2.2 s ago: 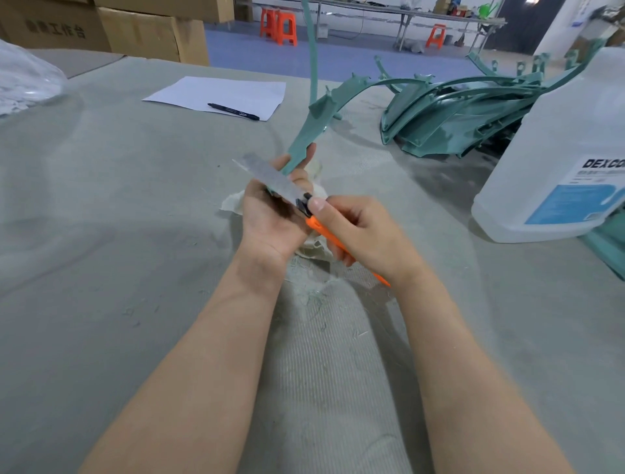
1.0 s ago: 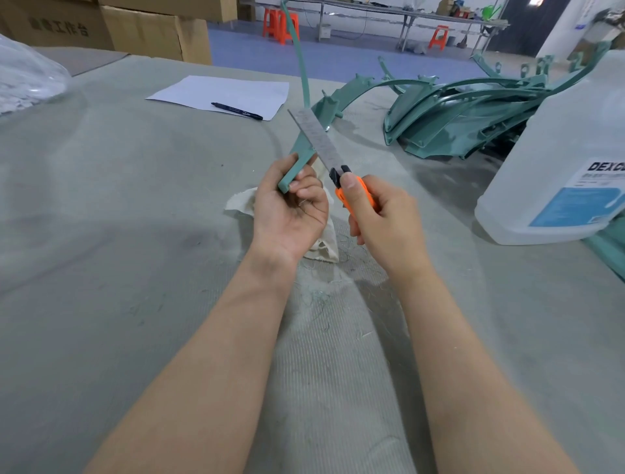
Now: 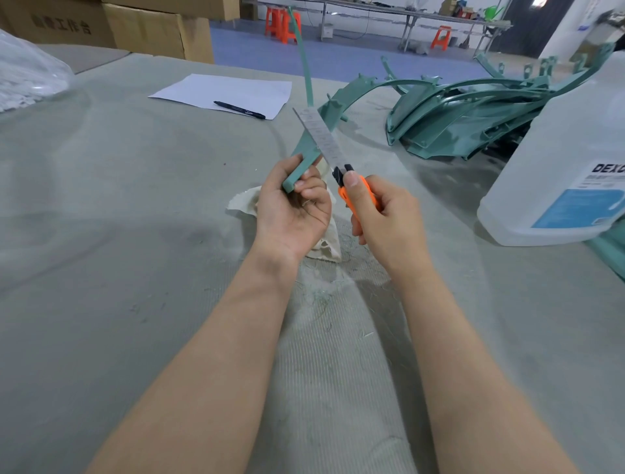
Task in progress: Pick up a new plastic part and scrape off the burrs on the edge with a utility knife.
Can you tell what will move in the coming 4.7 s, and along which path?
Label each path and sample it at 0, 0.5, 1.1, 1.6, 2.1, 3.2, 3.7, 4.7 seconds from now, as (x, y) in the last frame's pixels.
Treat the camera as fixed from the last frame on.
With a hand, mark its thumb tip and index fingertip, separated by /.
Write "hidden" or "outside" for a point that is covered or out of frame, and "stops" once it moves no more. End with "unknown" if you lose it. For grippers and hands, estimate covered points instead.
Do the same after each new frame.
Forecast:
green curved plastic part: (309, 145) (312, 132) (307, 134) (306, 133) (300, 138) (336, 159) (316, 160) (318, 155)
orange utility knife: (350, 189) (340, 195) (335, 197) (336, 196) (319, 209) (428, 190) (422, 186) (419, 186)
left hand: (304, 159)/(310, 165) (302, 157)/(313, 152) (299, 159)/(310, 151) (298, 156)/(309, 151) (297, 156)/(313, 149) (306, 130)/(347, 148) (323, 170)/(330, 164) (325, 164)/(331, 159)
right hand: (348, 170)/(351, 205) (337, 177)/(344, 214) (331, 181)/(343, 219) (334, 180)/(343, 218) (315, 198)/(333, 232) (402, 176)/(411, 186) (406, 165)/(394, 181) (429, 154)/(398, 183)

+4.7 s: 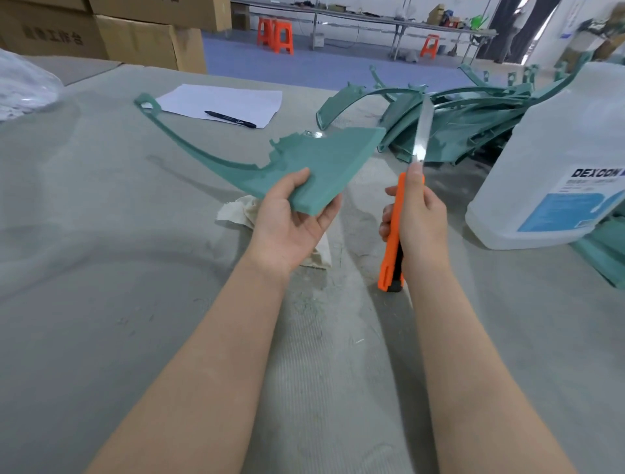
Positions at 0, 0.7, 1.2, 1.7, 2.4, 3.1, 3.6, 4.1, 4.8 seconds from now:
orange utility knife: (406, 193) (394, 189) (366, 194) (384, 186) (385, 183) (346, 192) (380, 185) (379, 184) (326, 200)
left hand: (314, 172)/(319, 167) (309, 177)/(315, 171) (304, 178)/(313, 169) (305, 180)/(314, 169) (308, 183)/(316, 171) (304, 180)/(315, 169) (304, 181)/(314, 168) (306, 182)/(319, 168) (294, 176)/(305, 169)
right hand: (415, 161)/(386, 190) (398, 163)/(384, 201) (370, 166)/(359, 203) (388, 161)/(371, 199) (389, 162)/(376, 193) (346, 174)/(336, 199) (383, 163)/(369, 192) (383, 166)/(369, 199) (323, 185)/(320, 207)

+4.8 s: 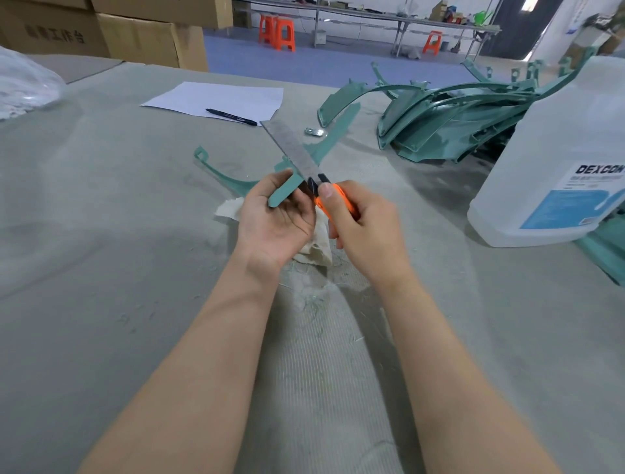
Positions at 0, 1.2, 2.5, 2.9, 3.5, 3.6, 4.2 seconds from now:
green curved plastic part: (308, 158) (292, 154) (290, 154) (285, 164) (289, 161) (290, 162) (284, 157)
orange utility knife: (326, 197) (313, 206) (310, 207) (326, 196) (333, 194) (334, 195) (297, 228)
left hand: (294, 173)/(305, 166) (282, 170)/(298, 147) (282, 171)/(296, 148) (284, 170)/(295, 162) (288, 167)/(299, 161) (288, 166)/(299, 161) (280, 167)/(294, 157)
right hand: (323, 182)/(320, 205) (310, 195)/(309, 216) (306, 195)/(309, 216) (323, 182)/(326, 211) (330, 179)/(332, 210) (331, 180)/(332, 211) (289, 219)/(296, 244)

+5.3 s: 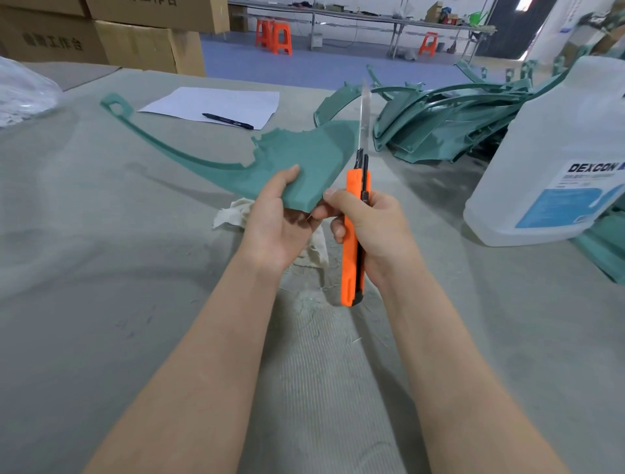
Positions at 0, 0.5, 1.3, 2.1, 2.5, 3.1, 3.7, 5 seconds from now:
green curved plastic part: (293, 162) (288, 161) (292, 163) (290, 163) (290, 165) (283, 164) (286, 164) (330, 131)
orange utility knife: (357, 198) (364, 197) (353, 197) (349, 202) (341, 203) (338, 206) (358, 205) (400, 178)
left hand: (301, 170)/(316, 174) (292, 167)/(304, 165) (304, 172)/(320, 178) (297, 170)/(309, 179) (300, 172)/(316, 182) (294, 172)/(311, 182) (295, 172)/(297, 169) (356, 152)/(326, 148)
right hand: (323, 194)/(324, 202) (329, 191)/(335, 199) (321, 198)/(320, 205) (315, 201)/(312, 207) (308, 203)/(309, 207) (308, 210)/(309, 214) (330, 204)/(335, 214) (367, 163)/(387, 183)

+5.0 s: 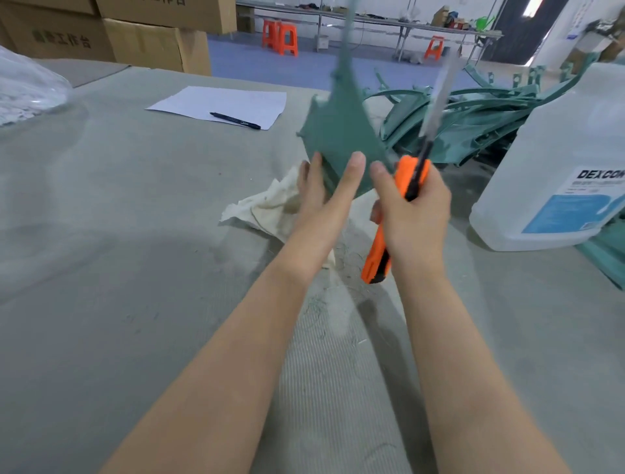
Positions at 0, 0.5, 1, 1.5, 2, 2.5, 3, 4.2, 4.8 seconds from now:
green curved plastic part: (340, 132) (340, 177) (314, 182) (309, 188) (308, 188) (307, 188) (303, 183) (291, 173) (326, 185)
orange utility knife: (409, 181) (421, 195) (406, 204) (396, 211) (392, 213) (379, 217) (385, 209) (376, 216) (410, 199)
left hand: (366, 154)/(335, 149) (323, 173)/(333, 175) (303, 175)/(307, 171) (296, 177)/(300, 174) (294, 178)/(299, 174) (293, 175)/(300, 174) (292, 172)/(299, 168) (279, 165)/(284, 159) (316, 180)/(320, 170)
right hand: (376, 165)/(396, 186) (390, 181)/(404, 189) (409, 165)/(394, 206) (392, 178)/(385, 213) (390, 177)/(381, 214) (372, 183)/(367, 220) (380, 175)/(378, 215) (368, 177)/(360, 214) (384, 198)/(388, 193)

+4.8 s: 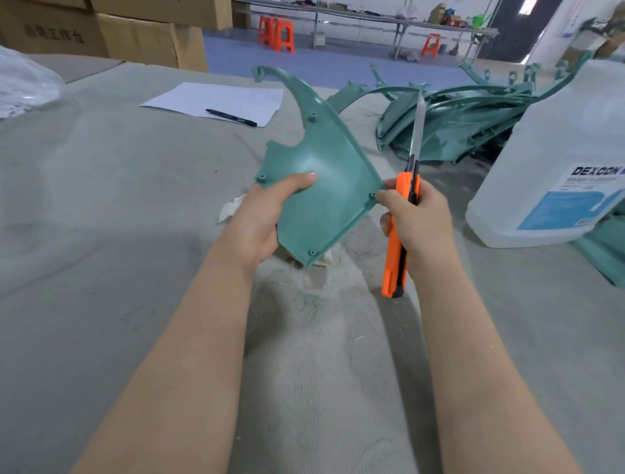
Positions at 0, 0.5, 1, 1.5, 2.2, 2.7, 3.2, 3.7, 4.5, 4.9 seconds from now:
green curved plastic part: (322, 182) (352, 225) (342, 228) (320, 222) (321, 221) (315, 220) (323, 209) (304, 180) (294, 168) (292, 170)
orange utility knife: (406, 195) (406, 183) (399, 195) (378, 194) (377, 192) (377, 201) (376, 180) (432, 194) (379, 201) (381, 200)
left hand: (312, 177)/(316, 166) (344, 214)/(356, 213) (328, 215)/(345, 209) (311, 209)/(319, 205) (306, 205)/(320, 205) (306, 209)/(318, 207) (312, 196)/(320, 194) (290, 169)/(302, 168) (279, 161)/(286, 155) (276, 160)/(287, 157)
right hand: (380, 195)/(384, 190) (382, 186)/(380, 191) (414, 171)/(400, 189) (465, 180)/(443, 199) (446, 184)/(447, 187) (473, 189)/(457, 203) (392, 173)/(376, 180) (436, 172)/(422, 181) (375, 175)/(375, 215) (379, 172)/(375, 215)

